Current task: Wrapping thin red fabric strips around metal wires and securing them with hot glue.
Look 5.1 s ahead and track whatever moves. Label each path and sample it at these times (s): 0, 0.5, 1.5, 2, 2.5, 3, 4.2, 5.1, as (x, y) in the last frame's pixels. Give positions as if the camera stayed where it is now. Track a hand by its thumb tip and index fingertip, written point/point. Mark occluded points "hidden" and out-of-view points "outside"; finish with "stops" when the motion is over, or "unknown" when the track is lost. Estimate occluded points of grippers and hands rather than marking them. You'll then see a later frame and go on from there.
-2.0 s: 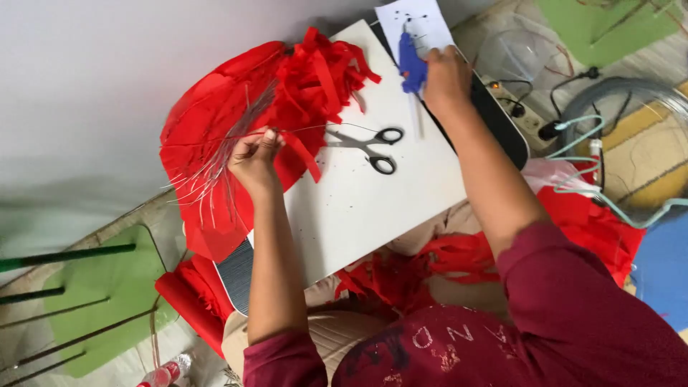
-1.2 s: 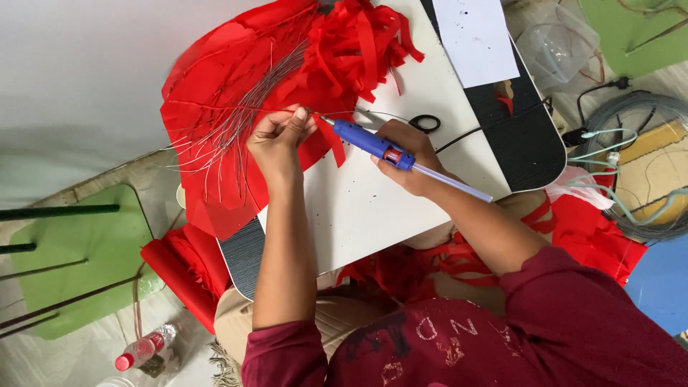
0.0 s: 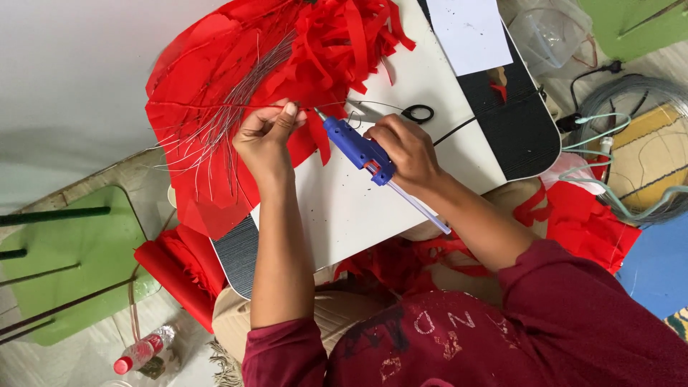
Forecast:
blue hot glue gun: (359, 149) (367, 145) (390, 120) (468, 52) stops
wire wrapped in red fabric strip: (274, 106) (271, 106) (273, 105) (273, 103) (270, 104) (262, 103) (251, 108) (230, 119)
left hand: (288, 106)/(284, 109) (287, 106)/(281, 110) (283, 105)/(276, 110) (282, 104)/(279, 110) (279, 101)/(274, 105) (275, 101)/(272, 105) (269, 107)/(265, 85) (238, 114)/(241, 109)
right hand: (365, 145)/(367, 137) (372, 141)/(375, 135) (397, 127)/(405, 110) (486, 79)/(488, 40) (301, 113)/(317, 95) (306, 110)/(311, 109) (299, 95)/(307, 99) (297, 127)/(301, 130)

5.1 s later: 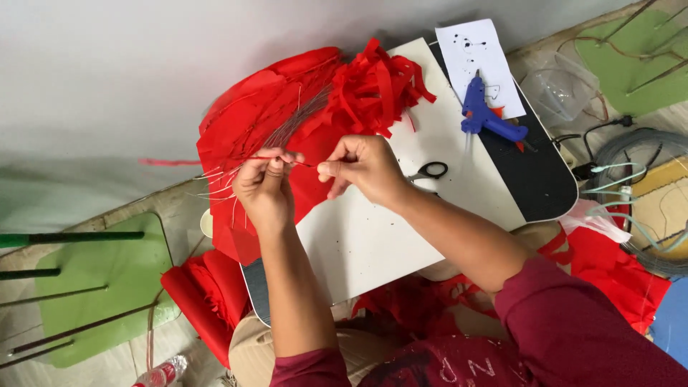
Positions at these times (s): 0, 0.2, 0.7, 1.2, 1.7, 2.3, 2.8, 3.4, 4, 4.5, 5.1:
wire wrapped in red fabric strip: (269, 159) (267, 153) (285, 141) (297, 125) (294, 140) (280, 144) (279, 150) (267, 177) (274, 172) (296, 137) (299, 125)
left hand: (274, 156)/(277, 151) (282, 160)/(283, 153) (309, 156)/(296, 149) (288, 149)/(291, 127) (315, 151)/(310, 151) (285, 143)/(275, 139) (267, 140)/(267, 131) (236, 159)/(216, 143) (210, 113)/(194, 109) (286, 119)/(289, 109) (301, 138)/(301, 134)
right hand: (326, 169)/(330, 171) (323, 185)/(323, 186) (325, 167)/(324, 169) (328, 159)/(322, 162) (323, 160)/(322, 167) (322, 161)/(327, 172) (313, 174)/(307, 180) (302, 211)/(306, 213) (305, 205)/(310, 207) (320, 169)/(318, 172) (323, 155)/(321, 157)

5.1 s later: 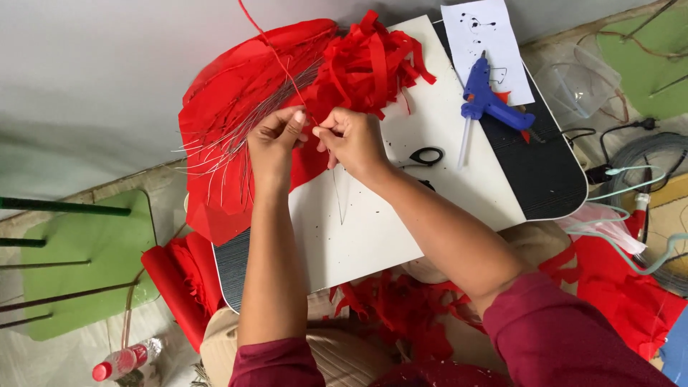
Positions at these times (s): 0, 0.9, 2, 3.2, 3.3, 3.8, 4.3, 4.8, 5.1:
wire wrapped in red fabric strip: (299, 99) (290, 107) (284, 104) (258, 147) (261, 145) (259, 142) (284, 111) (263, 105) (277, 109)
left hand: (300, 113)/(301, 109) (296, 115)/(297, 107) (291, 106)/(287, 99) (209, 113)/(213, 111) (212, 116)/(211, 111) (171, 82)/(163, 70) (309, 124)/(304, 130) (296, 110)/(296, 114) (304, 117)/(303, 115)
right hand: (323, 133)/(320, 135) (312, 138)/(309, 140) (325, 130)/(329, 141) (302, 173)/(303, 182) (307, 168)/(306, 174) (305, 170)/(303, 177) (329, 130)/(327, 142) (415, 89)/(420, 65) (515, 130)/(521, 108)

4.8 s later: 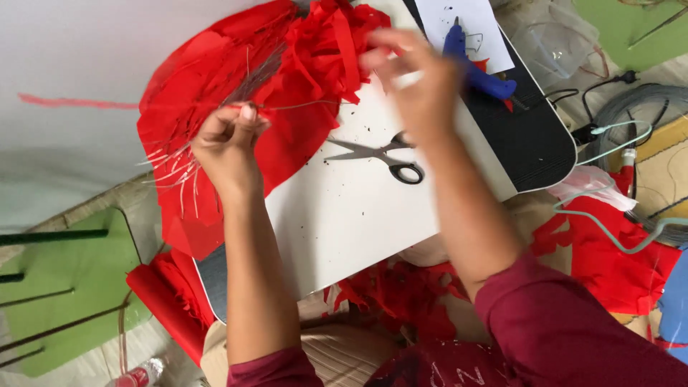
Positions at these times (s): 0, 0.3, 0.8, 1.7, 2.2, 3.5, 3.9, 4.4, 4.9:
blue hot glue gun: (466, 65) (465, 63) (428, 110) (360, 164) (363, 165) (353, 168) (359, 167) (355, 168) (360, 163)
wire wrapped in red fabric strip: (210, 106) (228, 109) (239, 114) (241, 120) (235, 121) (233, 120) (231, 120) (233, 119) (220, 120)
left hand: (248, 106)/(249, 111) (260, 112)/(258, 110) (265, 115)/(266, 120) (281, 117)/(283, 123) (277, 117)/(280, 121) (283, 117)/(284, 121) (278, 117)/(281, 121) (279, 118)/(281, 120) (269, 117)/(271, 120)
right hand: (374, 65)/(373, 37) (492, 94)/(496, 69) (406, 144)/(415, 129) (363, 176)/(367, 156) (366, 172)/(371, 156) (362, 177)/(366, 169) (370, 173)/(369, 166) (370, 174)/(365, 167) (372, 167)/(372, 163)

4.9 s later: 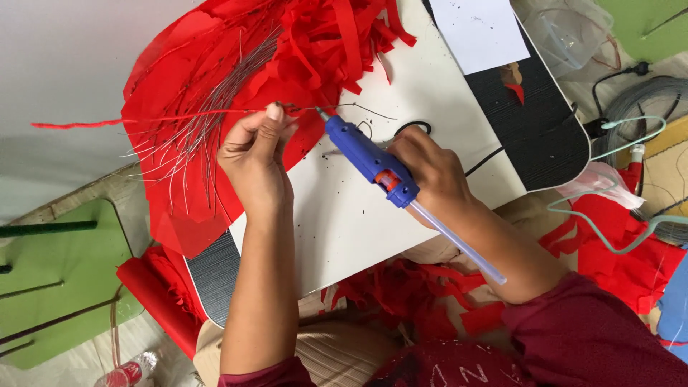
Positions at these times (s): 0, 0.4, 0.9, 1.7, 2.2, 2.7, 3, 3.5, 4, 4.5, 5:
blue hot glue gun: (371, 160) (365, 163) (364, 163) (377, 152) (485, 32) (472, 43) stops
wire wrapped in red fabric strip: (220, 111) (222, 111) (223, 113) (220, 112) (230, 108) (232, 107) (221, 108) (213, 92) (220, 98) (224, 90) (215, 96)
left hand: (273, 108)/(275, 111) (276, 109)/(278, 112) (278, 110)/(280, 113) (269, 108)/(272, 111) (261, 109)/(267, 109) (251, 105)/(256, 112) (251, 101)/(256, 107) (274, 110)/(272, 115) (292, 130)/(294, 137) (284, 119)/(286, 126) (257, 106)/(262, 105)
right hand: (384, 163)/(384, 159) (379, 169)/(381, 164) (377, 166)/(380, 163) (393, 155)/(399, 149) (501, 63)/(508, 31) (305, 160)/(337, 136) (296, 117)/(309, 127) (328, 110)/(333, 116) (325, 146)/(328, 147) (320, 149)/(318, 153) (305, 123)/(291, 135)

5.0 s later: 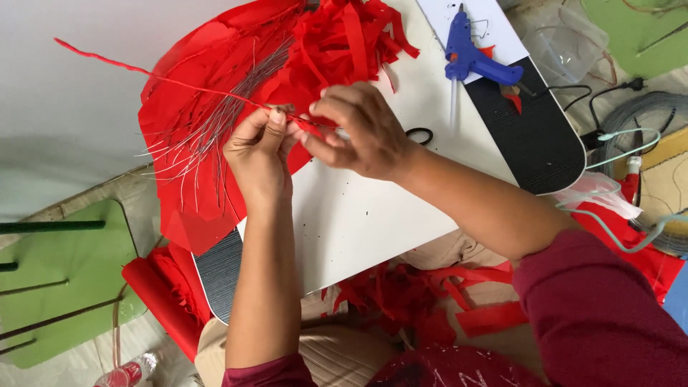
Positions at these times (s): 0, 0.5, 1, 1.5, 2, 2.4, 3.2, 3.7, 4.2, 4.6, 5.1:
wire wrapped in red fabric strip: (237, 97) (230, 97) (241, 101) (228, 95) (218, 95) (252, 114) (253, 101) (282, 111) (286, 98) (280, 119) (278, 100)
left hand: (274, 109)/(278, 108) (294, 112)/(297, 122) (312, 130)/(309, 141) (273, 108)/(276, 107) (274, 105)/(278, 107) (293, 114)/(302, 125) (283, 106)/(287, 115) (192, 113)/(211, 95) (163, 122)/(174, 92) (135, 132)/(122, 119) (276, 107)/(287, 96)
right hand: (319, 123)/(306, 133) (337, 109)/(342, 116) (341, 159)/(339, 166) (336, 120)/(339, 96) (322, 118)/(334, 116) (340, 105)/(352, 107) (332, 112)/(340, 108) (342, 101)/(341, 116) (356, 87)/(356, 102) (339, 114)/(350, 109) (342, 97)/(345, 102)

